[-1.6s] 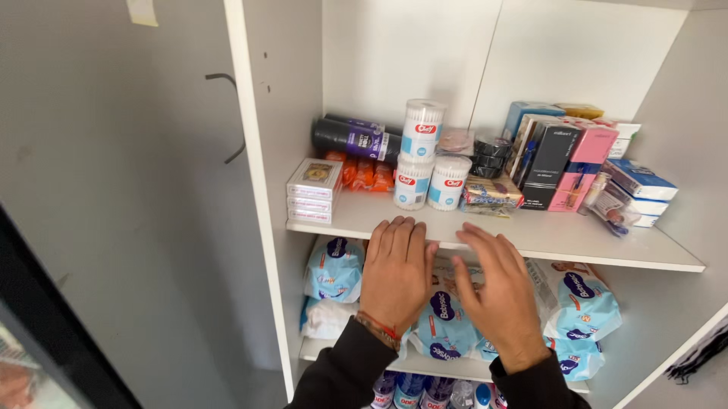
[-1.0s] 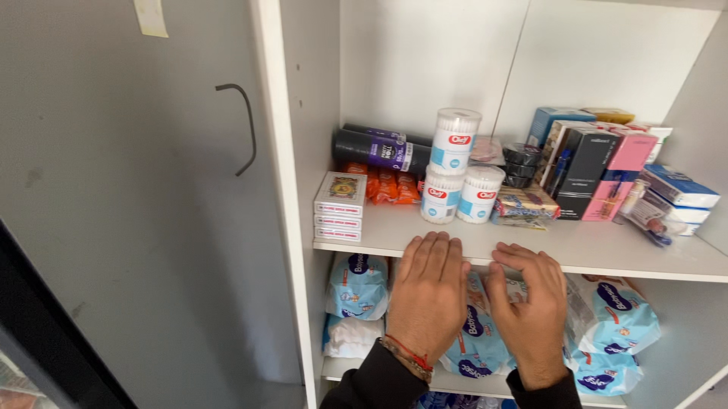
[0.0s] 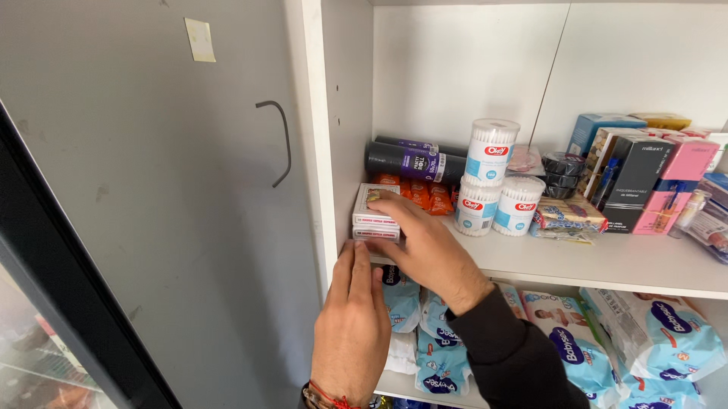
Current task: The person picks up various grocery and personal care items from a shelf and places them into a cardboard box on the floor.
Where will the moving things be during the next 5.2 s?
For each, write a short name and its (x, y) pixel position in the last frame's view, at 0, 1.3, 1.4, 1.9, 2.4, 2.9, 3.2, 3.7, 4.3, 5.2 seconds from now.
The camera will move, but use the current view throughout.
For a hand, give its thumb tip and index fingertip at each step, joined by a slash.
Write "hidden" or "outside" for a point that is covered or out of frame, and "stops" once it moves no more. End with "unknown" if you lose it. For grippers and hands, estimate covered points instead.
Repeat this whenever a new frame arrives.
stack of playing card boxes: (377, 214) (404, 224) (403, 223) (416, 235) (497, 258) outside outside outside outside outside
round tub of cotton swabs: (490, 152) (490, 152) (492, 148) (503, 188) (596, 275) outside outside outside outside outside
left hand: (378, 275)/(362, 242) (432, 245)/(410, 210) (430, 244)/(411, 207) (442, 264)/(424, 228) (517, 296)/(491, 251) outside/(719, 378) outside outside outside outside
right hand: (373, 241)/(371, 204) (466, 165)/(525, 105) (468, 164)/(509, 112) (487, 217)/(531, 164) (584, 298)/(635, 240) outside outside unknown

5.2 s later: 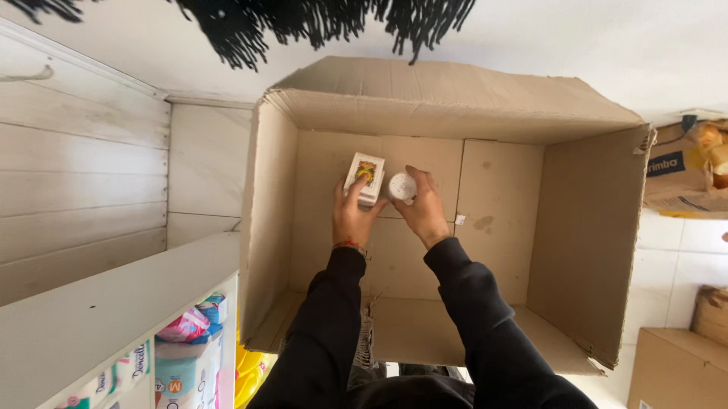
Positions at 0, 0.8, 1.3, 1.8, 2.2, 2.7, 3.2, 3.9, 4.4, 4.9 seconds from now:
stack of playing card boxes: (365, 178) (398, 192) (399, 186) (406, 172) (406, 172) hidden hidden hidden hidden hidden
round tub of cotton swabs: (403, 187) (431, 194) (433, 197) (433, 197) (433, 197) hidden hidden hidden hidden hidden
left hand: (388, 201)/(366, 173) (399, 215)/(397, 195) (406, 212)/(398, 197) (349, 221)/(355, 209) outside/(130, 388) outside unknown
right hand: (396, 200)/(410, 166) (426, 205)/(437, 174) (429, 214)/(455, 174) (362, 221)/(348, 202) outside/(77, 400) unknown

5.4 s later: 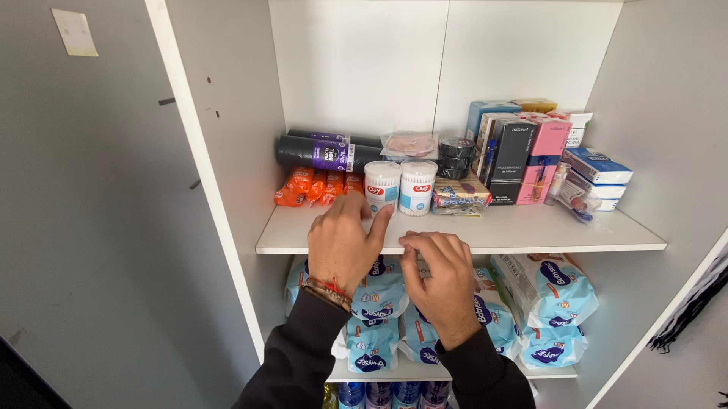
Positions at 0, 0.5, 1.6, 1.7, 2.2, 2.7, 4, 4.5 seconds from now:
round tub of cotton swabs: (381, 187) (384, 185) (395, 203) (398, 205) (410, 207) stops
round tub of cotton swabs: (416, 187) (416, 187) (414, 180) (410, 176) (389, 182) (376, 182) stops
stack of black tape rolls: (454, 158) (454, 158) (454, 158) (454, 158) (454, 158) (454, 158) (449, 155) (466, 172)
left hand: (392, 211)/(369, 216) (401, 201)/(389, 168) (419, 224)/(385, 185) (420, 224)/(384, 185) (431, 227)/(406, 187) (428, 221)/(401, 180) (433, 221)/(405, 181) (429, 228)/(404, 186)
right hand: (411, 248)/(401, 242) (411, 252)/(403, 245) (422, 194)/(418, 163) (423, 196)/(421, 161) (436, 198)/(421, 173) (452, 200)/(433, 184) (445, 169)/(458, 143) (456, 187)/(461, 149)

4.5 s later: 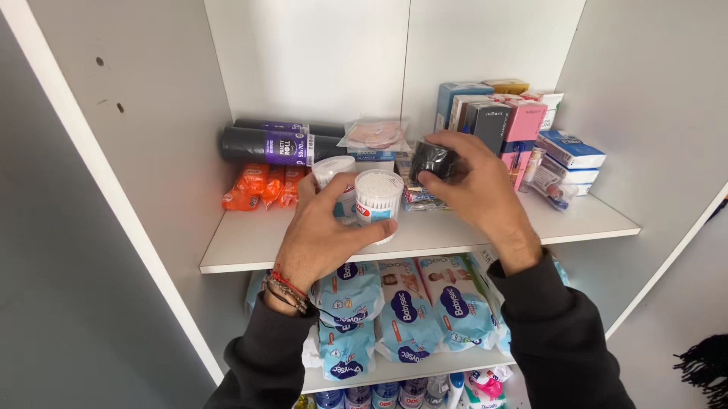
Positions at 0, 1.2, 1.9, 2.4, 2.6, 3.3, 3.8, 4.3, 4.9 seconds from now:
round tub of cotton swabs: (377, 203) (570, 318) outside outside outside outside outside outside outside
round tub of cotton swabs: (337, 182) (507, 259) outside outside outside outside outside outside outside
stack of black tape rolls: (435, 162) (651, 353) outside outside outside outside outside stops
left hand: (397, 230)/(368, 182) (561, 363)/(554, 281) outside outside outside outside outside outside outside
right hand: (424, 180)/(427, 137) (634, 384)/(688, 345) outside outside outside outside outside outside outside

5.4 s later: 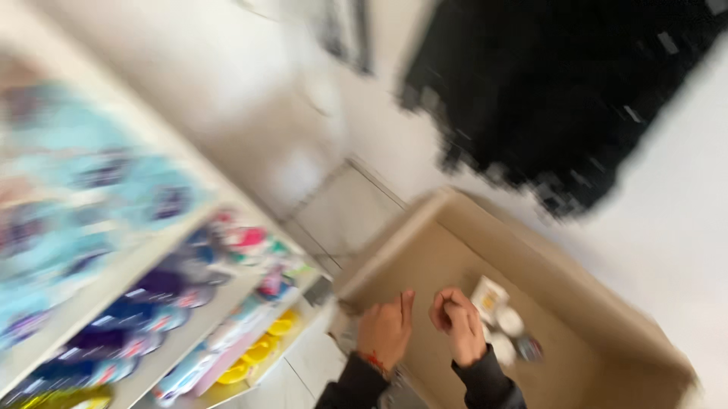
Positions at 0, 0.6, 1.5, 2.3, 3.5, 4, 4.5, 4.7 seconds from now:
left hand: (411, 295)/(401, 324) (9, 360)/(33, 365) unknown
right hand: (448, 307)/(439, 314) (45, 320)/(84, 338) outside outside outside outside unknown

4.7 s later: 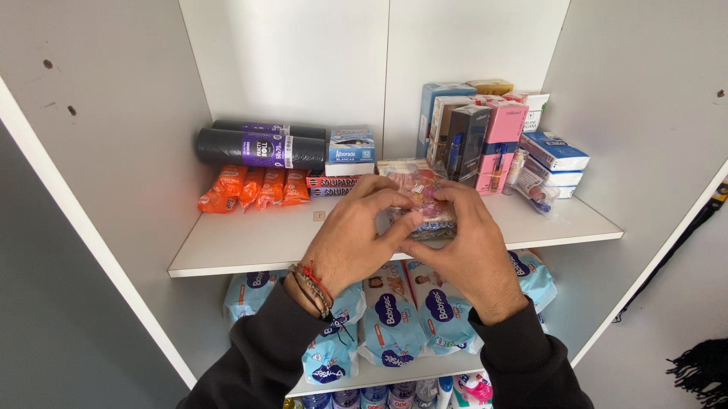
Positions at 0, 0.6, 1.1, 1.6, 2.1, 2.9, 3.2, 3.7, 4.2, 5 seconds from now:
pack of wooden clothespins: (419, 204) (412, 197) (410, 193) (417, 202) (418, 205) (425, 218) (426, 233) (467, 268) outside outside
flat clear packet with orange-pink contents: (420, 191) (415, 184) (414, 185) (425, 197) (426, 197) (440, 213) (442, 227) (491, 275) outside outside
small blue Alborada box: (351, 145) (351, 145) (351, 145) (357, 140) (349, 147) (322, 177) (303, 210) (365, 259) (602, 407) outside
left hand: (416, 216)/(414, 206) (416, 221)/(411, 198) (363, 163)/(354, 131) (380, 154)/(353, 152) (371, 162)/(347, 155) (349, 190)/(328, 161) (333, 225)/(311, 190) (389, 296)/(365, 249) outside/(565, 383) outside
right hand: (399, 242)/(432, 193) (405, 235)/(414, 192) (396, 233)/(414, 189) (402, 232)/(428, 201) (417, 236)/(429, 197) (434, 265)/(439, 205) (438, 278)/(443, 221) (478, 322)/(501, 277) outside outside

